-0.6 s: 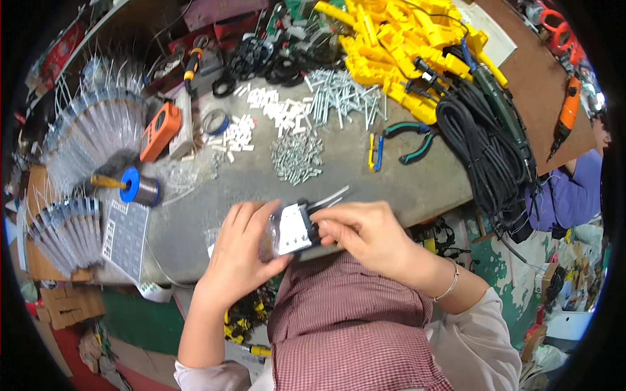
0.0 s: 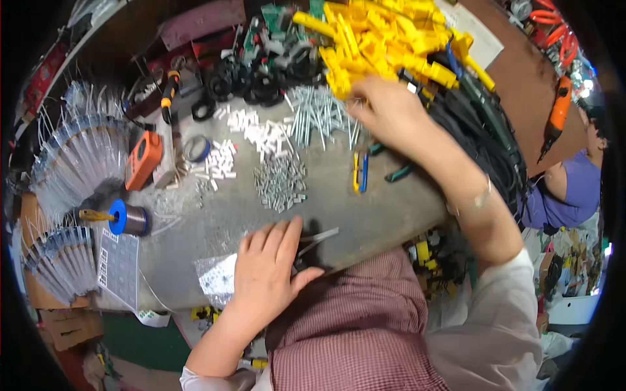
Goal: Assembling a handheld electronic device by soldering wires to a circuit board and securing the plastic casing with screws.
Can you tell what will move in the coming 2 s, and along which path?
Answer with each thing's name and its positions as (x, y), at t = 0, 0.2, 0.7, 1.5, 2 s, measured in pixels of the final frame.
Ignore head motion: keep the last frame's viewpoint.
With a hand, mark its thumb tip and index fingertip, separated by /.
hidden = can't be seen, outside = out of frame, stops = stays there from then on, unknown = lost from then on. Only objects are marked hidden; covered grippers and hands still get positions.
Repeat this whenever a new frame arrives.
yellow plastic pistol-grip casing: hidden (339, 63) (351, 43) (185, 233) (249, 210)
left hand: (316, 274)/(293, 224) (314, 271)/(288, 220) (316, 282)/(273, 205) (226, 258)/(200, 210) (259, 260)/(249, 216)
right hand: (349, 120)/(356, 108) (331, 84)/(344, 79) (413, 47)/(397, 43) (338, 142)/(347, 135) (294, 219)/(287, 209)

